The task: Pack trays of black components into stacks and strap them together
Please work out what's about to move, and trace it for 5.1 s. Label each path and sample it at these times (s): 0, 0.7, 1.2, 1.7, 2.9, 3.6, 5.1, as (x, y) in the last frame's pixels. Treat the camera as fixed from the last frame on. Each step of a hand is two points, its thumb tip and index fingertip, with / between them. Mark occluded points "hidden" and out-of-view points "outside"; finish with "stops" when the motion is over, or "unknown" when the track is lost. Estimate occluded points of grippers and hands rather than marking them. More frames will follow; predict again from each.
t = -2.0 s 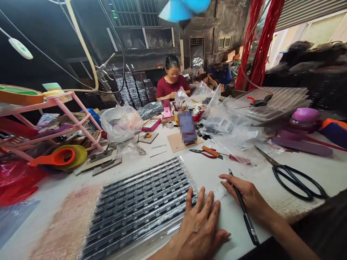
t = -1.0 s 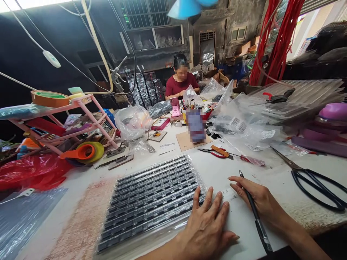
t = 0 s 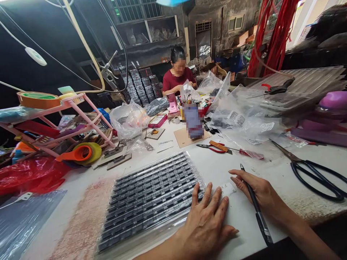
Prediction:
black pen: (255, 202) (253, 201) (302, 195) (273, 196) (259, 179) (271, 203) (260, 177)
right hand: (234, 180)/(228, 173) (233, 180)/(227, 173) (250, 173)/(240, 169) (232, 189)/(233, 188) (231, 186)/(236, 189) (231, 182)/(226, 188) (229, 183)/(234, 186)

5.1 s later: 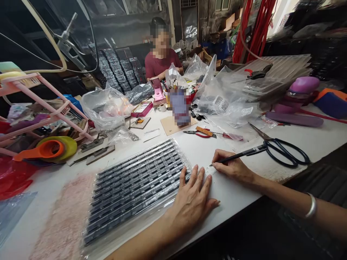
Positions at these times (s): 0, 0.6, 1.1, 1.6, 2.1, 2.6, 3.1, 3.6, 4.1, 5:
black pen: (239, 155) (243, 163) (240, 161) (242, 161) (241, 163) (240, 165) (240, 166) (240, 169) (240, 168) (243, 164)
right hand: (213, 164)/(217, 166) (214, 164)/(212, 164) (213, 167)/(217, 172) (214, 164)/(215, 166) (213, 168)/(218, 173) (213, 169)/(217, 174) (213, 170)/(218, 175) stops

